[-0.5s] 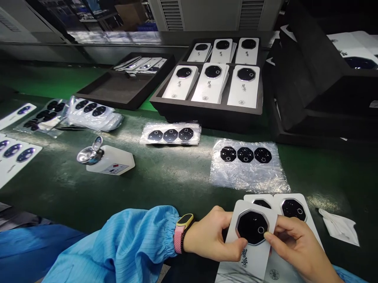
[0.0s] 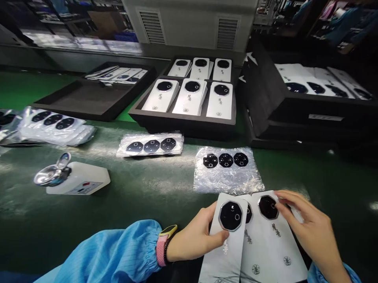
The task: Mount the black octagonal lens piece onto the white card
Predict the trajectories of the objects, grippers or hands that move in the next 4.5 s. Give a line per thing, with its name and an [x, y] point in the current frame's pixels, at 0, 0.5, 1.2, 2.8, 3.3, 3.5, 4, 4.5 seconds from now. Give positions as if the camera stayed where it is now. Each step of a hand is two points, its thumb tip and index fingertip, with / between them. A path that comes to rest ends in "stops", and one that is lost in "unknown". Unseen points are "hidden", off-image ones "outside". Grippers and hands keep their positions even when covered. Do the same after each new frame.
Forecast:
white card with octagonal camera frame: [226, 242] [235, 259] [230, 263] [230, 267] [233, 267] [230, 268] [234, 264] [233, 251]
black octagonal lens piece: [230, 216] [238, 232] [234, 235] [233, 242] [236, 243] [237, 241] [237, 239] [235, 229]
small white wiping cloth: [295, 213] [270, 220] [245, 214] hidden hidden hidden [289, 211] [296, 199]
left hand: [231, 234]/[240, 210] [233, 266]/[246, 208] [226, 269]/[244, 214] [227, 273]/[247, 229] [226, 276]/[244, 240] [225, 277]/[245, 241] [232, 271]/[247, 226] [235, 253]/[248, 219]
right hand: [274, 201]/[270, 196] [272, 226]/[267, 225] [247, 233]/[235, 223] [243, 245]/[231, 227] unknown

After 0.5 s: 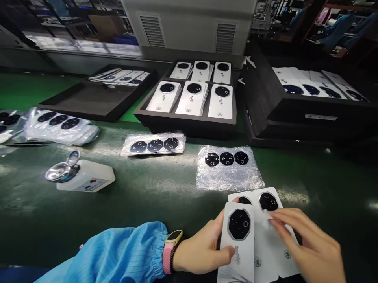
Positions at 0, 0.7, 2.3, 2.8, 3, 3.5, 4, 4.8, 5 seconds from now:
white card with octagonal camera frame: [237, 248] [233, 253] [233, 257] [235, 257] [233, 258] [236, 253] [235, 240] [240, 236] [240, 237]
black octagonal lens piece: [239, 224] [235, 227] [235, 233] [238, 234] [239, 232] [239, 229] [237, 219] [236, 213] [236, 213]
small white wiping cloth: [269, 215] [244, 210] hidden hidden hidden [287, 206] [293, 195] stops
left hand: [236, 255]/[247, 202] [229, 258]/[245, 208] [230, 261]/[248, 221] [229, 265]/[245, 232] [228, 266]/[246, 233] [234, 258]/[248, 218] [238, 240]/[248, 210] [239, 242]/[245, 202] [239, 240]/[245, 203]
right hand: [271, 218]/[266, 218] [248, 224]/[236, 215] [244, 236]/[233, 220] unknown

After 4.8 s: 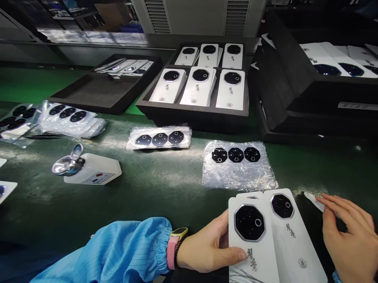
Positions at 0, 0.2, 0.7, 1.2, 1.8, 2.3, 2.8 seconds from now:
white card with octagonal camera frame: [252, 248] [252, 250] [252, 250] [251, 249] [252, 251] [257, 242] [273, 259]
black octagonal lens piece: [249, 222] [249, 223] [249, 223] [249, 222] [249, 225] [249, 211] [261, 222]
small white wiping cloth: [314, 201] [314, 201] [315, 202] [315, 202] [314, 202] [325, 205] [325, 205]
left hand: [252, 258]/[260, 210] [253, 255]/[261, 212] [251, 257]/[260, 213] [252, 255]/[261, 216] [253, 254]/[263, 210] [264, 247]/[255, 211] [274, 273]/[250, 198]
right hand: [329, 203]/[312, 199] [330, 204]/[312, 199] [331, 204]/[313, 199] [327, 204]/[311, 198] [324, 203]/[311, 198] [321, 236]/[309, 215] [355, 265]/[327, 231]

